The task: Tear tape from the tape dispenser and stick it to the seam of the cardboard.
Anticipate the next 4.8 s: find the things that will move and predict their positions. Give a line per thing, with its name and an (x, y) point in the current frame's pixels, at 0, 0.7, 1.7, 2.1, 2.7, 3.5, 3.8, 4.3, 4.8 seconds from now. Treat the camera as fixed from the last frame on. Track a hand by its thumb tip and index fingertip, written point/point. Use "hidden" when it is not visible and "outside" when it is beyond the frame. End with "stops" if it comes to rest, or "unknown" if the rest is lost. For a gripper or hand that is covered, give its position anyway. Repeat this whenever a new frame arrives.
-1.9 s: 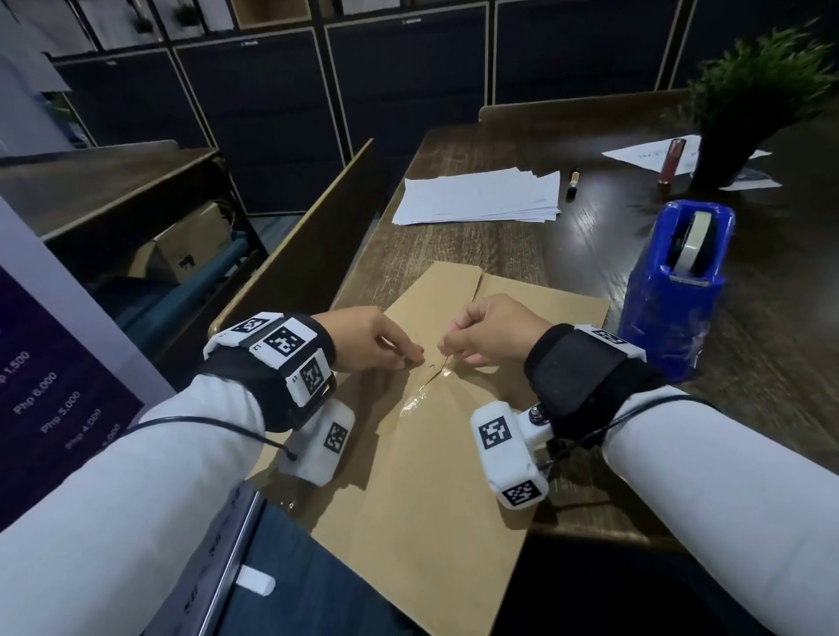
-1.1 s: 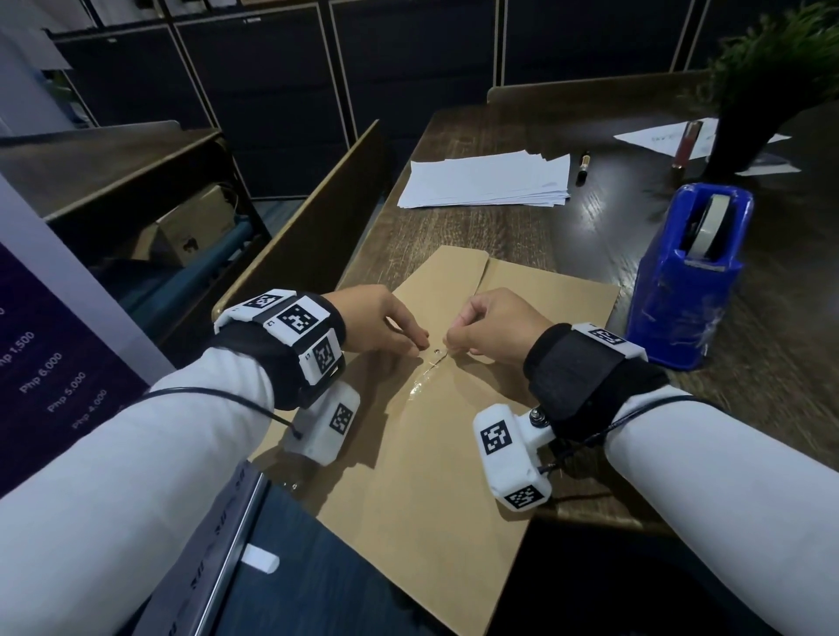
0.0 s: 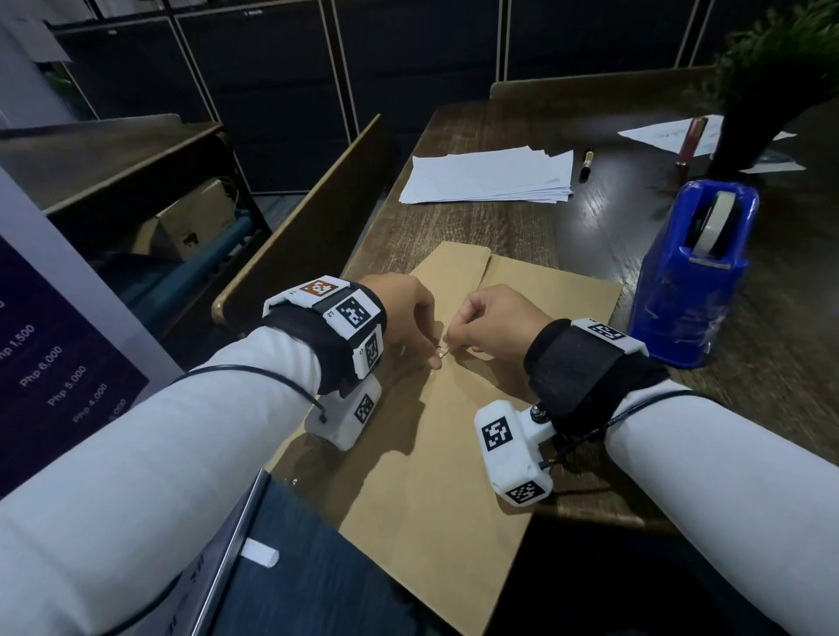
clear tape strip: (440, 353) (440, 353) (450, 334) (439, 352) (438, 357) (441, 355) (441, 354) stops
left hand: (443, 365)/(429, 338) (441, 365)/(430, 333) (414, 362)/(428, 337) (414, 371)/(428, 341) (439, 355)/(426, 333) (440, 365)/(428, 330) (441, 365)/(427, 329) (433, 367)/(427, 333) (429, 371)/(428, 332)
right hand: (449, 338)/(454, 333) (442, 336)/(453, 334) (444, 308)/(460, 305) (440, 337)/(452, 332) (442, 343)/(451, 339) (444, 340)/(457, 336) (443, 343)/(457, 336) (433, 339)/(468, 325) (419, 360)/(473, 328)

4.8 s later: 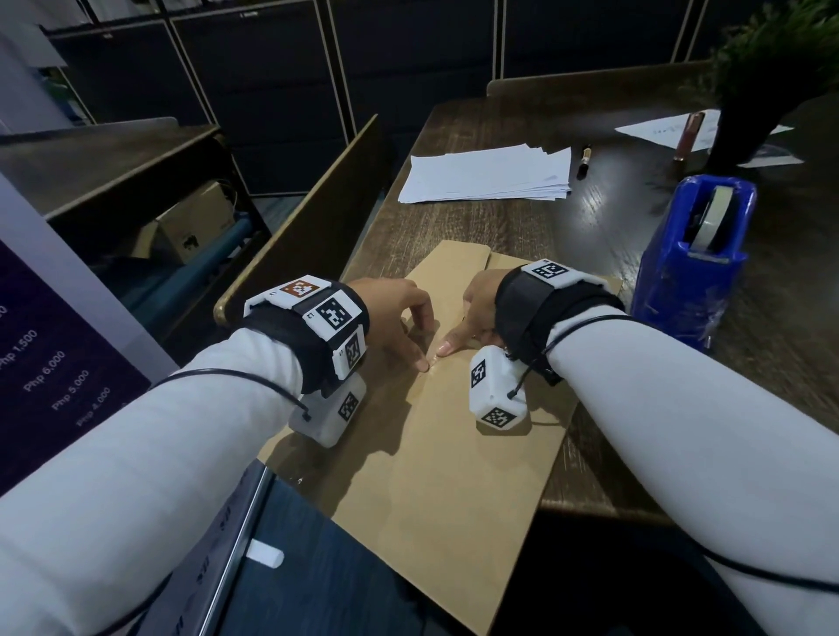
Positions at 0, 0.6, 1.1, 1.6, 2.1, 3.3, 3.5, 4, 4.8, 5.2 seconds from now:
brown cardboard envelope: (431, 401) (431, 401) (431, 401) (431, 401) (431, 401) (434, 404) (434, 411) (477, 388) stops
left hand: (431, 369)/(430, 331) (431, 370)/(430, 331) (430, 371)/(429, 331) (430, 371)/(428, 332) (441, 358)/(426, 333) (426, 364)/(419, 329) (417, 365)/(412, 331) (501, 258)/(492, 246) (700, 215)/(675, 263) (718, 210)/(699, 256)
right hand: (421, 359)/(474, 327) (427, 359)/(476, 333) (449, 338)/(481, 325) (433, 351)/(480, 329) (450, 339)/(476, 329) (455, 332)/(478, 337) (450, 321)/(475, 333) (539, 247)/(538, 248) (709, 164)/(709, 205) (702, 168)/(720, 204)

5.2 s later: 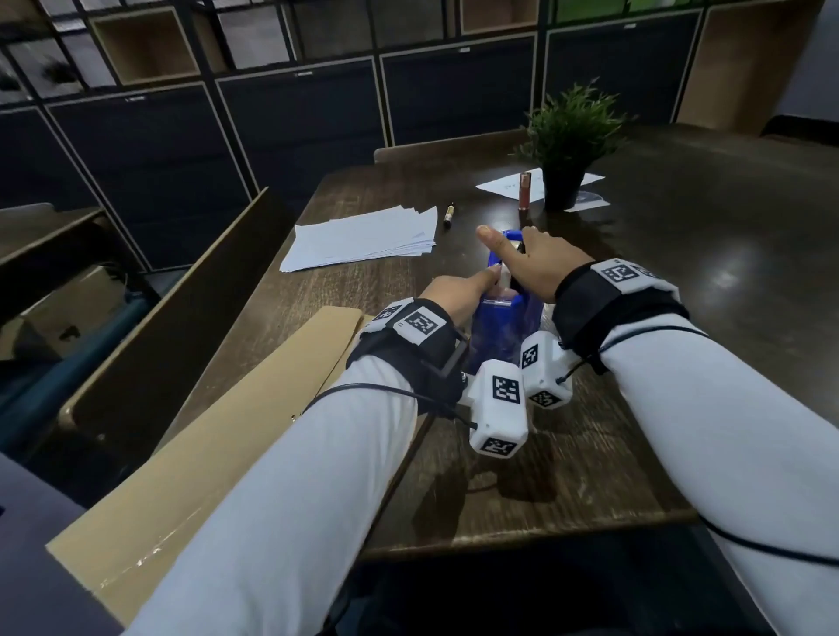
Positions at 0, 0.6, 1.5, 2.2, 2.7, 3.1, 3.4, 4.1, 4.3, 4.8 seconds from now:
brown cardboard envelope: (253, 459) (253, 459) (253, 459) (253, 459) (253, 459) (253, 459) (253, 459) (253, 459) (253, 459) (274, 461)
clear tape strip: hidden (503, 288) (495, 311) (491, 321) (378, 310) (349, 310) (339, 313) (309, 324) (305, 316) (315, 331)
left hand: (500, 263)/(502, 298) (505, 294)/(505, 302) (499, 319)/(507, 330) (495, 324)/(498, 347) (341, 307)/(383, 315) (311, 315)/(355, 320) (308, 317)/(350, 325) (295, 313)/(327, 318) (287, 329)/(312, 328) (312, 403)/(306, 369)
right hand: (483, 231)/(520, 252) (481, 218)/(525, 268) (478, 226)/(525, 272) (479, 223)/(523, 275) (450, 228)/(469, 212) (362, 289)/(352, 300) (336, 299)/(330, 314) (300, 317)/(309, 315) (299, 303)/(306, 308) (316, 316)/(318, 322)

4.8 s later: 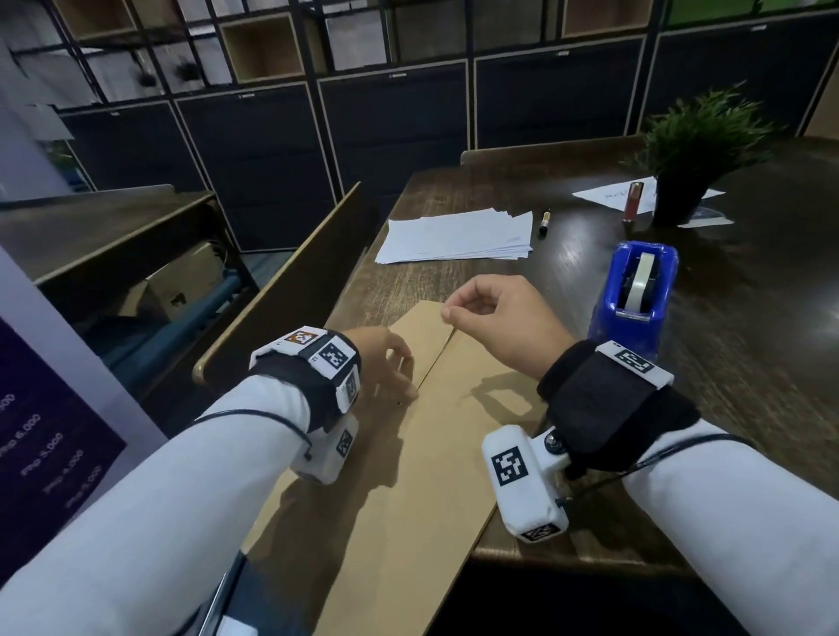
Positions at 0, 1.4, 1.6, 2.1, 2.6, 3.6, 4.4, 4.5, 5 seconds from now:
brown cardboard envelope: (392, 443) (385, 461) stops
clear tape strip: (442, 323) (407, 395) stops
left hand: (416, 393)/(408, 359) (395, 391)/(403, 376) (396, 394)/(402, 375) (401, 395)/(402, 376) (409, 411)/(400, 371) (404, 411)/(397, 368) (407, 412)/(398, 370) (406, 416)/(397, 373) (399, 413)/(399, 367)
right hand: (444, 308)/(446, 314) (411, 380)/(412, 378) (415, 381)/(415, 380) (415, 384)/(415, 381) (413, 385)/(415, 384) (410, 379)/(420, 380) (409, 388)/(432, 362) (412, 386)/(433, 370) (396, 404)/(433, 379)

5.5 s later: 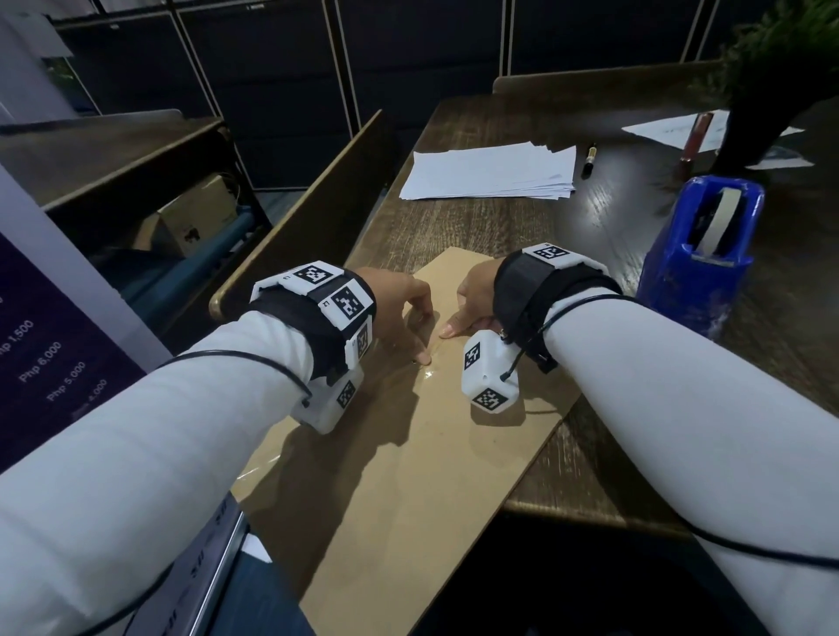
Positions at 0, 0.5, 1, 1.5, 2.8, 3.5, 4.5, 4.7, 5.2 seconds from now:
left hand: (429, 361)/(428, 311) (427, 361)/(426, 314) (429, 361)/(429, 312) (428, 361)/(429, 313) (429, 362)/(430, 315) (542, 227)/(534, 228) (702, 233)/(686, 264) (696, 233)/(683, 262) (729, 225)/(731, 252)
right hand: (436, 334)/(474, 322) (431, 342)/(473, 323) (429, 340)/(473, 315) (441, 334)/(471, 312) (436, 321)/(482, 316) (648, 177)/(647, 179) (708, 156)/(715, 224) (705, 164)/(723, 219) (731, 151)/(748, 231)

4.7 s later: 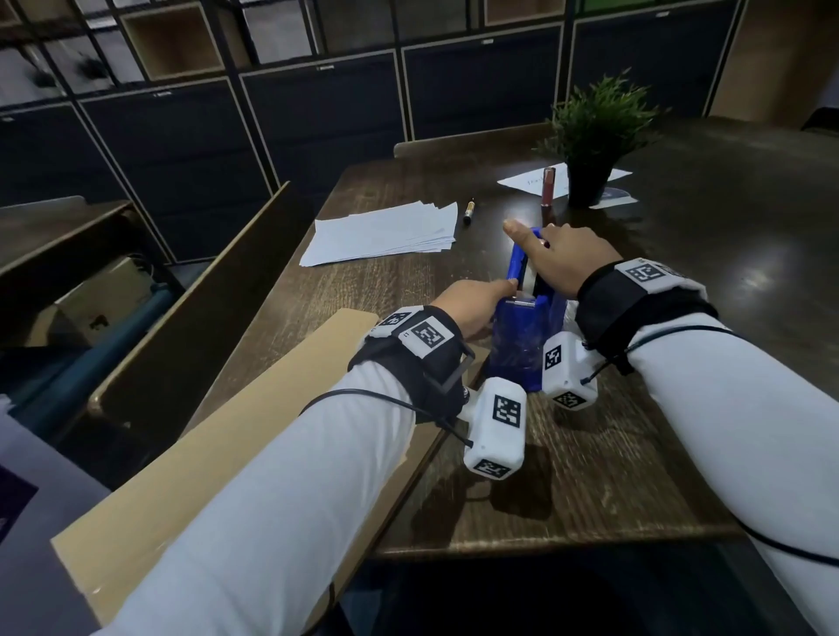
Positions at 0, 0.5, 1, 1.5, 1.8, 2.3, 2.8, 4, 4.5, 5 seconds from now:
brown cardboard envelope: (265, 463) (265, 463) (265, 463) (265, 463) (265, 463) (265, 463) (265, 463) (265, 463) (265, 463) (289, 467)
clear tape strip: hidden hidden (530, 280) (524, 303) (522, 309) (522, 317) (516, 335) (407, 297) (385, 295) (383, 322)
left hand: (513, 279)/(516, 301) (531, 271)/(537, 293) (526, 276)/(532, 297) (524, 307)/(533, 322) (525, 313)/(533, 328) (524, 318)/(524, 336) (519, 344)/(511, 362) (381, 273)/(417, 311) (369, 273)/(398, 298) (329, 345)/(329, 345)
right hand: (508, 225)/(542, 262) (522, 214)/(555, 272) (518, 211)/(552, 271) (519, 210)/(542, 267) (519, 209)/(544, 266) (517, 213)/(544, 269) (517, 217)/(544, 268) (409, 282)/(415, 296) (387, 292)/(392, 293) (385, 306)/(389, 311)

